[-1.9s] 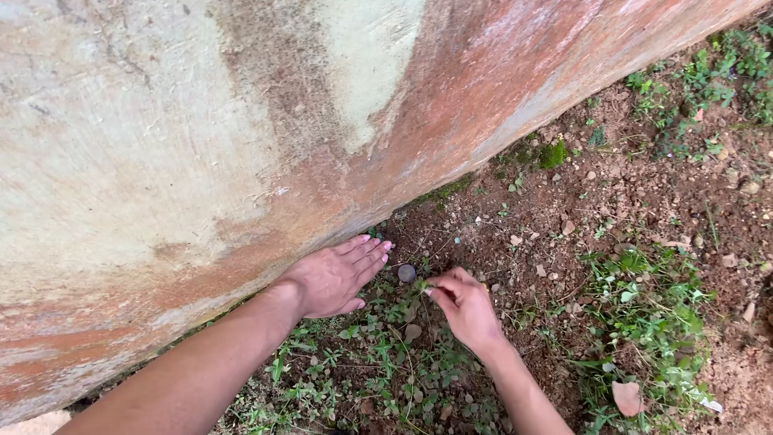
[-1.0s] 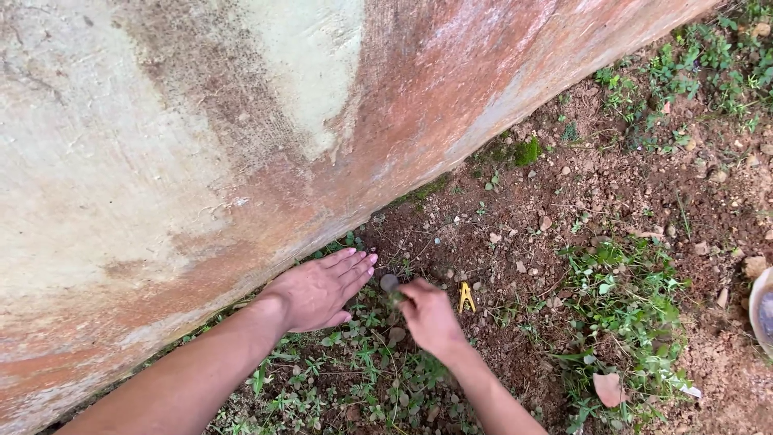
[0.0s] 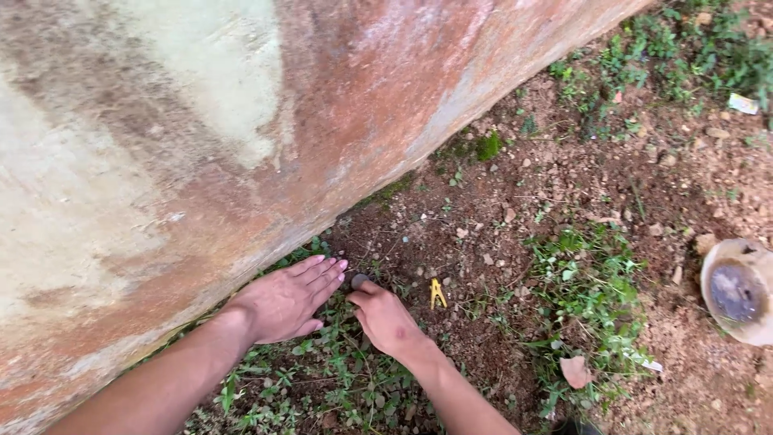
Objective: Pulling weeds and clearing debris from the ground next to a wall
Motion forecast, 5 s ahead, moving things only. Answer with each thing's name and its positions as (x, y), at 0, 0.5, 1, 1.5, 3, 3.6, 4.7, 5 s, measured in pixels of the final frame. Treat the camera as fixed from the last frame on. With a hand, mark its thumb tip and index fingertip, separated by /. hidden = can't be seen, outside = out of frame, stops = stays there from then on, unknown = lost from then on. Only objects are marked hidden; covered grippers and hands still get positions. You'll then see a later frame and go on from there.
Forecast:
small green weed sprig: (493, 260) (560, 236) hidden hidden hidden hidden hidden hidden
weed tuft with soil: (392, 351) (392, 351) (392, 351) (392, 351) (422, 333) (575, 255) hidden hidden
left hand: (321, 324)/(339, 274) (344, 315)/(364, 272) (360, 317)/(377, 271) (351, 318)/(374, 270) (359, 340)/(382, 292) (348, 321)/(367, 274) (320, 321)/(341, 270) (319, 324)/(341, 272)
right hand: (360, 312)/(351, 301) (571, 246)/(571, 247) (478, 322)/(482, 297) (600, 269)/(603, 287) (444, 344)/(456, 346) (592, 276)/(611, 250) (465, 276)/(465, 251) (397, 293)/(407, 275)

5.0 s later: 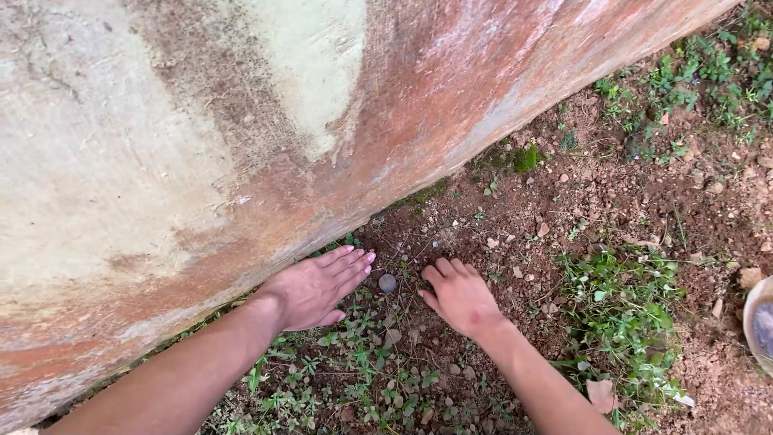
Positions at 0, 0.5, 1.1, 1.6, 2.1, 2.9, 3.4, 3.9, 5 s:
leafy green weed clump: (345, 242) (345, 242) (345, 242) (345, 242) (315, 268) (331, 266) (329, 265) (326, 267) (354, 281)
left hand: (345, 315)/(369, 267) (327, 317)/(345, 271) (307, 327)/(291, 304) (302, 323)/(288, 302) (304, 335)/(286, 315) (307, 336)/(284, 315) stops
right hand: (421, 293)/(431, 276) (507, 270)/(518, 278) (350, 270)/(346, 251) (370, 271)/(369, 270) (329, 283)/(329, 261) (350, 309)/(340, 288) (350, 288)/(336, 280) (320, 281)/(338, 252) (362, 296)/(357, 276)

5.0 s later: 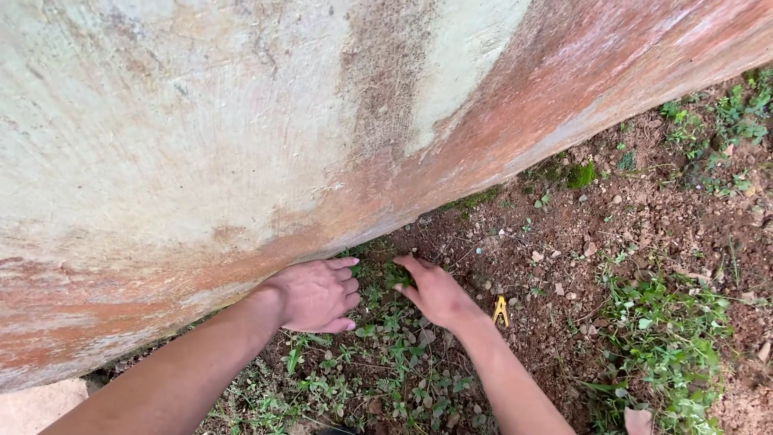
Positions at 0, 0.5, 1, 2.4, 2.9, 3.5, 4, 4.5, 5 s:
leafy green weed clump: (396, 274) (388, 273) (427, 281) hidden hidden hidden hidden hidden hidden
left hand: (354, 324)/(331, 300) (358, 326)/(338, 301) (368, 324)/(347, 298) (398, 314)/(386, 294) (361, 323)/(355, 300) (366, 321)/(358, 296) (364, 318)/(355, 293) (364, 321)/(357, 295) (372, 319)/(366, 292)
right hand: (402, 290)/(398, 269) (400, 278)/(389, 268) (431, 285)/(426, 281) (615, 328)/(649, 271) (393, 341)/(378, 304) (402, 333)/(411, 326) (431, 284)/(434, 295) (402, 290)/(411, 280) (457, 261)/(458, 270)

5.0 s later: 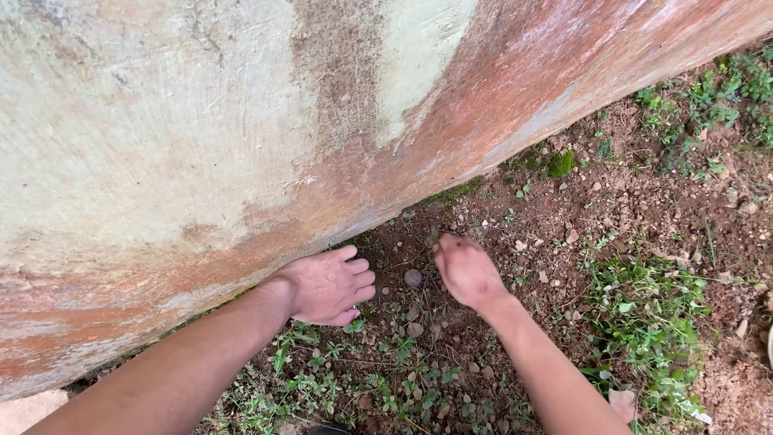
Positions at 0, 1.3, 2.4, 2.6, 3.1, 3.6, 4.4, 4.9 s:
left hand: (358, 318)/(351, 291) (416, 318)/(401, 288) (551, 231)/(554, 190) (549, 228)/(545, 188) (566, 249)/(568, 207) (613, 248)/(617, 207) (583, 235)/(580, 198) (496, 286)/(501, 240)
right hand: (440, 255)/(442, 264) (712, 285)/(722, 295) (583, 174)/(596, 167) (577, 176)/(580, 180) (634, 238)/(632, 249) (623, 191)/(625, 159) (638, 178)/(643, 194) (625, 256)/(637, 258)

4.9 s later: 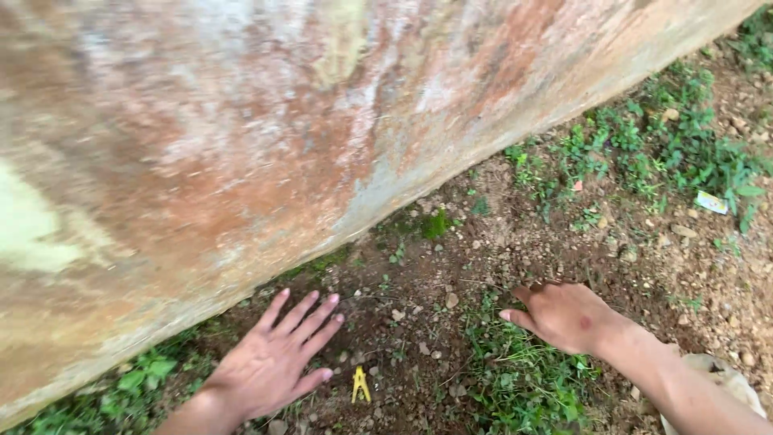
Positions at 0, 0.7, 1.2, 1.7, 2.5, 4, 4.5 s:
broad-leaved green weed: (147, 370) (147, 370) (132, 371) (185, 369) (519, 371) hidden hidden
left hand: (331, 372)/(339, 315) outside/(72, 414) outside outside outside outside outside
right hand: (505, 311)/(524, 310) (299, 410)/(291, 364) (162, 390)/(126, 371) (198, 372)/(196, 370) (508, 384)/(534, 362) outside (222, 414)/(268, 406)

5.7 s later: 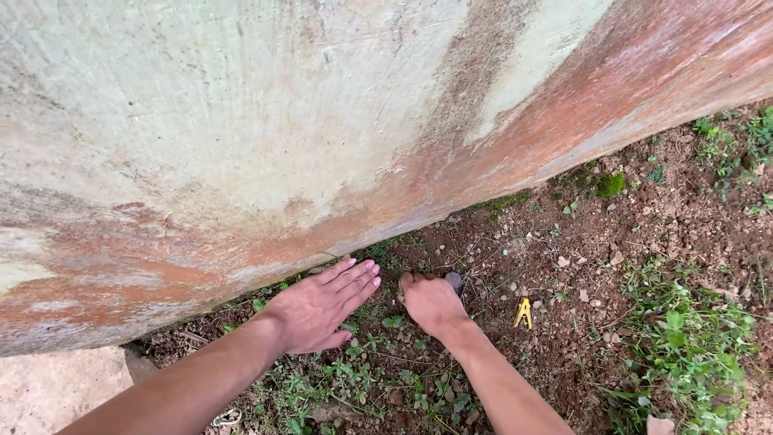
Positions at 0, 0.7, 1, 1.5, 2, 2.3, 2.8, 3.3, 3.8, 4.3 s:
left hand: (355, 336)/(375, 280) (356, 334)/(375, 278) (355, 333)/(375, 280) (358, 334)/(379, 279) (359, 333)/(385, 282) (360, 335)/(384, 280) (368, 340)/(388, 284) (414, 328)/(442, 272) (478, 310)/(510, 257) (348, 348)/(371, 291)
right hand: (402, 292)/(413, 288) (398, 250)/(410, 243) (401, 249)/(413, 249) (450, 236)/(471, 225) (461, 234)/(462, 235) (445, 237)/(457, 242) (473, 260)/(477, 258) (564, 289)/(551, 292) (679, 341)/(741, 319) (402, 321)/(393, 298)

